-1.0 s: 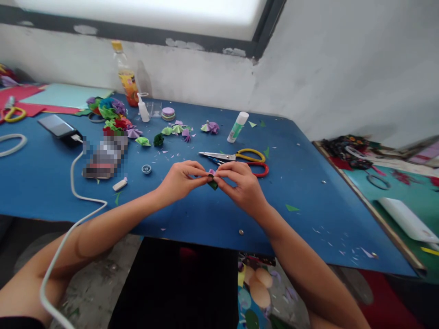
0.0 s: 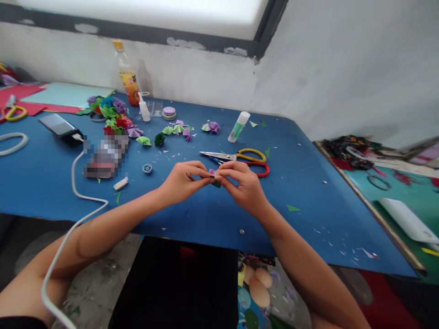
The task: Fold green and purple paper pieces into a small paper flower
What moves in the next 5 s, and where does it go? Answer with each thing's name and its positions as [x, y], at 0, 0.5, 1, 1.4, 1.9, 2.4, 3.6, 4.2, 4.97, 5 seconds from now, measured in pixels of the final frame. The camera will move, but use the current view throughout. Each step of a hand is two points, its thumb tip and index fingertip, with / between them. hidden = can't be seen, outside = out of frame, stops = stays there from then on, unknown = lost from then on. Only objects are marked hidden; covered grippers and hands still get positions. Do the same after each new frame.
green and purple folded paper flower: [215, 179] [215, 180] [213, 180] [218, 178] [218, 171] [222, 170] [216, 177] [216, 184] stops
left hand: [215, 178]/[215, 179] [213, 176]/[217, 177] [214, 180]/[212, 181] [218, 182]/[215, 178] [215, 178]/[215, 172] [205, 166]/[211, 165] [211, 174]/[214, 167] [214, 182]/[218, 181] [215, 178]/[214, 176] [214, 179]/[215, 175]
right hand: [217, 175]/[213, 177] [217, 174]/[214, 176] [213, 178]/[212, 179] [224, 167]/[219, 170] [223, 170]/[219, 161] [228, 168]/[222, 160] [223, 171]/[220, 165] [217, 175]/[217, 170] [216, 176]/[215, 171] [216, 176]/[214, 172]

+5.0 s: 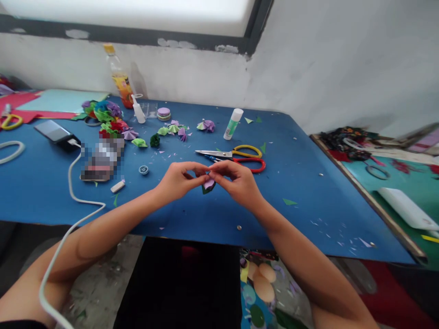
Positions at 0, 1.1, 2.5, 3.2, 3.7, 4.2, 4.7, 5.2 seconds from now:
green and purple folded paper flower: [209, 183] [207, 187] [212, 165] [209, 170] [208, 167] [209, 173] [206, 177] [207, 178]
left hand: [209, 176]/[210, 173] [208, 182]/[206, 184] [209, 179]/[202, 167] [209, 181]/[207, 171] [201, 173]/[205, 167] stops
right hand: [210, 174]/[208, 169] [207, 181]/[206, 186] [218, 164]/[212, 155] [211, 171]/[209, 161] [207, 174]/[215, 156] [213, 171]/[211, 172] [208, 175]/[210, 174] [210, 174]/[209, 175]

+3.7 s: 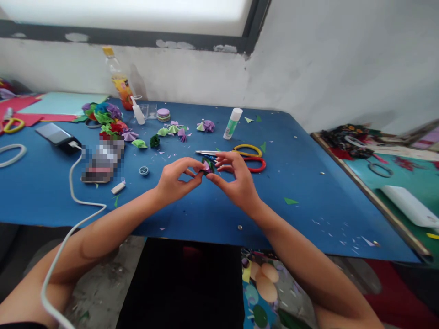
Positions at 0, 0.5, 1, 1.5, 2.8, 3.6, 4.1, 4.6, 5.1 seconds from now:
green and purple folded paper flower: [208, 167] [209, 173] [205, 177] [207, 178] [205, 182] [206, 179] [207, 181] [208, 171] [213, 169]
left hand: [201, 173]/[205, 168] [202, 173]/[207, 166] [206, 173]/[208, 167] [205, 173]/[207, 166] [204, 175]/[211, 166] [205, 175]/[208, 169] [206, 180]/[200, 178] [207, 177]/[189, 184] [206, 175]/[200, 163]
right hand: [206, 174]/[214, 156] [212, 171]/[211, 172] [208, 175]/[209, 174] [209, 174]/[209, 175] [209, 172]/[210, 176] [209, 174]/[209, 177] [208, 175]/[206, 177] [213, 164]/[207, 157] [219, 164]/[217, 158]

